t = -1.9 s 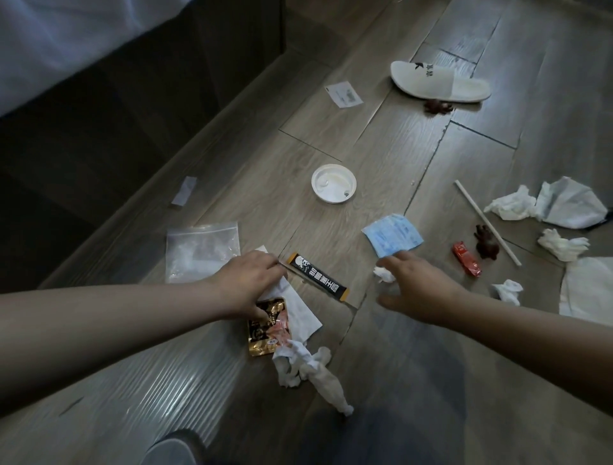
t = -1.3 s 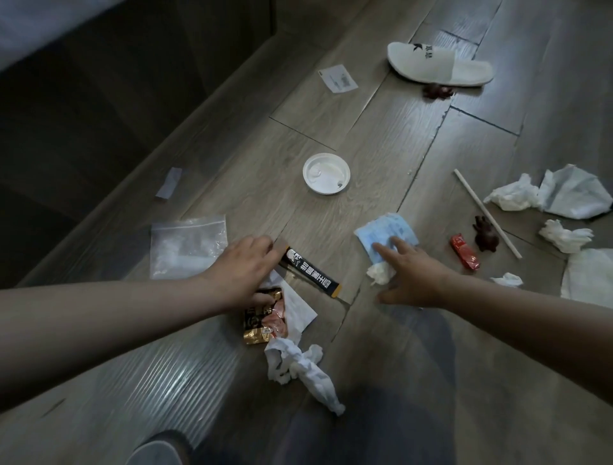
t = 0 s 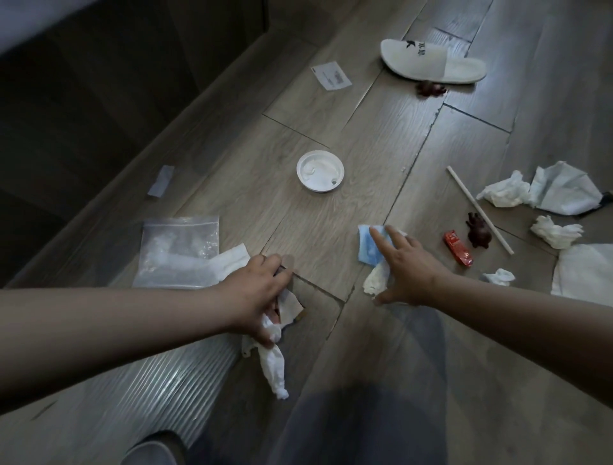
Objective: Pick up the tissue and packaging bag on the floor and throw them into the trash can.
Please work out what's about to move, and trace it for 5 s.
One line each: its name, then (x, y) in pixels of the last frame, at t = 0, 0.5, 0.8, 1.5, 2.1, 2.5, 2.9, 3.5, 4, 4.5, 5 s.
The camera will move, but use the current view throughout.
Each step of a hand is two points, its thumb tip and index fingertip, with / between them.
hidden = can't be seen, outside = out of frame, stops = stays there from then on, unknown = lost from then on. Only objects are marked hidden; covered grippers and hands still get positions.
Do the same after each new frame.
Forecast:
crumpled tissue and snack wrappers: (272, 331) (270, 333) (271, 336) (250, 353) (158, 361) (123, 368) (121, 366) (167, 348) (164, 351) (159, 347) (150, 344)
blue packet with small tissue: (375, 247) (363, 250) (349, 250) (304, 249) (192, 242) (158, 259) (198, 252) (229, 255) (223, 262) (214, 253) (197, 232)
clear plastic zip bag: (178, 252) (178, 252) (178, 252) (178, 252) (178, 252) (150, 259) (171, 258) (208, 252) (212, 239) (210, 240) (205, 244)
left hand: (278, 345)/(290, 279) (278, 336)/(272, 305) (277, 337)/(276, 308) (249, 350)/(242, 334) (161, 356)/(145, 350) (126, 364)/(109, 360) (123, 366)/(108, 361) (170, 347)/(156, 339) (166, 351)/(152, 343) (161, 346)/(146, 339) (155, 338)/(134, 336)
right hand: (370, 302)/(371, 223) (355, 292)/(372, 222) (328, 275)/(366, 218) (301, 275)/(321, 227) (203, 268)/(214, 224) (163, 284)/(186, 213) (173, 302)/(169, 243) (243, 299)/(243, 221) (239, 268)/(241, 242) (220, 270)/(233, 234) (198, 245)/(221, 212)

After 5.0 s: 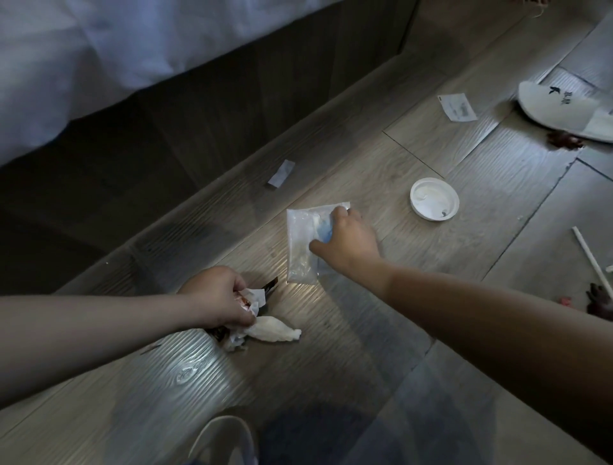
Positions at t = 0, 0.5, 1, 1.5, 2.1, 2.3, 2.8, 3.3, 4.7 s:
crumpled tissue and snack wrappers: (251, 321) (248, 319) (278, 296) (396, 157) hidden hidden hidden hidden hidden
blue packet with small tissue: (325, 231) (311, 238) (370, 227) outside hidden hidden hidden hidden hidden
clear plastic zip bag: (313, 242) (313, 234) (358, 226) (595, 169) hidden hidden hidden hidden hidden
left hand: (256, 317)/(239, 309) (252, 318)/(232, 311) (286, 300)/(271, 290) (407, 157)/(377, 161) unknown
right hand: (310, 242)/(334, 215) (297, 252)/(326, 213) (354, 245)/(362, 227) (605, 173)/outside unknown

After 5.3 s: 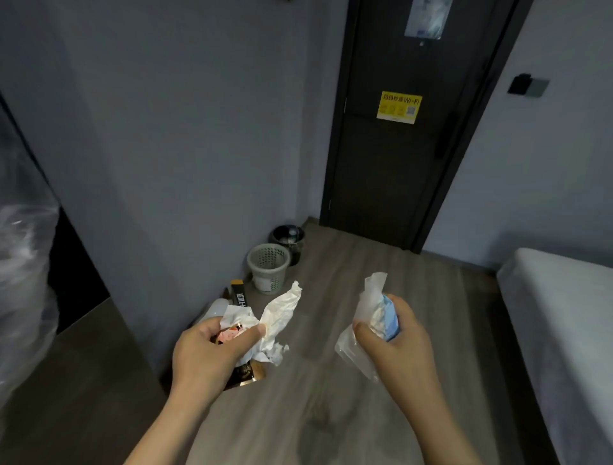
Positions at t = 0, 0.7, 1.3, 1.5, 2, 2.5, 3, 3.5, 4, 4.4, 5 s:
crumpled tissue and snack wrappers: (257, 332) (274, 223) (281, 191) (282, 187) (276, 188) (274, 210) (272, 235) (267, 243) (267, 243) hidden hidden
blue packet with small tissue: (386, 318) (369, 238) (347, 211) (341, 205) (326, 210) (317, 233) (308, 257) (304, 265) (274, 279) (262, 282) (262, 282)
clear plastic zip bag: (366, 320) (352, 225) (336, 201) (331, 196) (316, 198) (308, 221) (299, 245) (296, 255) (270, 264) stops
left hand: (269, 328)/(253, 334) (281, 213)/(273, 219) (284, 187)/(279, 187) (284, 181)/(281, 181) (278, 181)/(274, 186) (276, 206)/(272, 209) (270, 232)/(268, 232) (270, 241)/(266, 243) (265, 245)/(263, 247) (262, 238)/(259, 240) (264, 190)/(258, 191)
right hand: (357, 325)/(363, 311) (332, 200)/(337, 189) (328, 171)/(331, 163) (327, 166)/(329, 158) (310, 168)/(310, 160) (300, 186)/(299, 182) (293, 211)/(291, 209) (289, 222)/(288, 219) (271, 235)/(270, 231) (278, 231)/(277, 230) (275, 181)/(272, 181)

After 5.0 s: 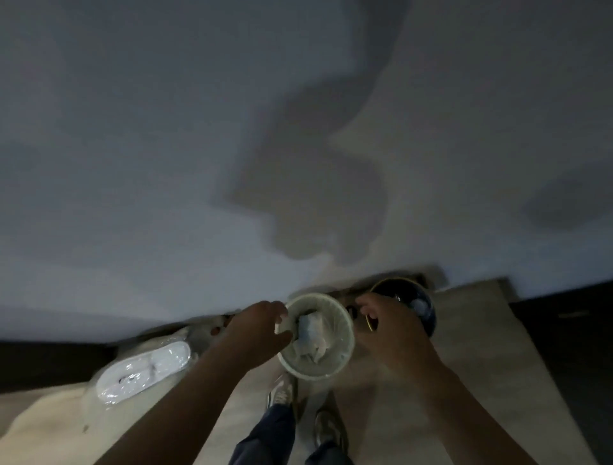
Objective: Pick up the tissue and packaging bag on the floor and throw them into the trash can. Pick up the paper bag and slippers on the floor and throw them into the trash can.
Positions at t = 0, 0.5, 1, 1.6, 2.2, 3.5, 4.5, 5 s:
left hand: (292, 329)/(289, 308) (154, 401)/(136, 354) unknown
right hand: (353, 327)/(355, 307) (246, 357)/(221, 291) unknown

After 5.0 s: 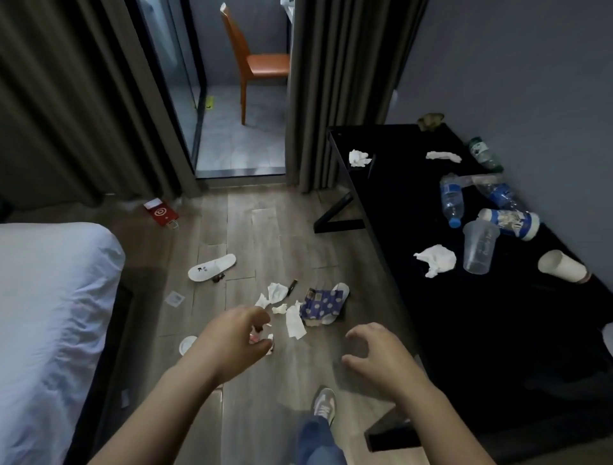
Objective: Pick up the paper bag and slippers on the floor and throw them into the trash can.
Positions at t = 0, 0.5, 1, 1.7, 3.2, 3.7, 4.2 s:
left hand: (275, 335)/(274, 316) (297, 285)/(294, 280) (296, 311)/(294, 307) (316, 324)/(318, 318) (312, 330)/(314, 325) (294, 324)/(295, 318) (291, 323)/(292, 318)
right hand: (342, 355)/(343, 332) (346, 289)/(348, 279) (331, 321)/(334, 317) (333, 332)/(334, 325) (340, 337)/(340, 338) (333, 310)/(344, 307) (328, 307)/(336, 304)

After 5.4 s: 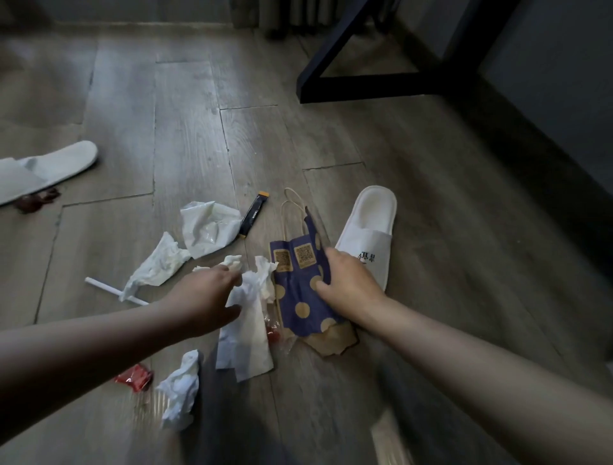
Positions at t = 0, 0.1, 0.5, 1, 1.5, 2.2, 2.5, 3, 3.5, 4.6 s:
blue polka-dot paper bag: (306, 285) (300, 285) (298, 281) (358, 247) (342, 258) (332, 267) (330, 265) (342, 280) (341, 294) (338, 301)
white disposable slipper: (367, 240) (367, 240) (367, 240) (367, 240) (367, 240) (381, 236) (375, 230) (388, 234) (386, 241) (381, 250)
white tissue sheet bunch: (246, 323) (246, 323) (246, 323) (246, 323) (246, 323) (246, 323) (246, 323) (246, 323) (238, 333) (239, 357)
left hand: (244, 304)/(245, 280) (240, 304)/(241, 279) (225, 308)/(225, 289) (243, 302)/(244, 281) (244, 301)/(244, 281) (244, 301)/(244, 287) (242, 302)/(241, 284) (246, 326)/(236, 272) (275, 330)/(270, 259) (261, 353)/(257, 314)
right hand: (316, 277)/(318, 265) (302, 283)/(312, 268) (305, 274)/(314, 261) (385, 245)/(395, 231) (365, 260)/(409, 216) (332, 266)/(392, 231) (332, 265)/(382, 221) (350, 278)/(395, 229) (350, 292)/(394, 237) (348, 299)/(391, 242)

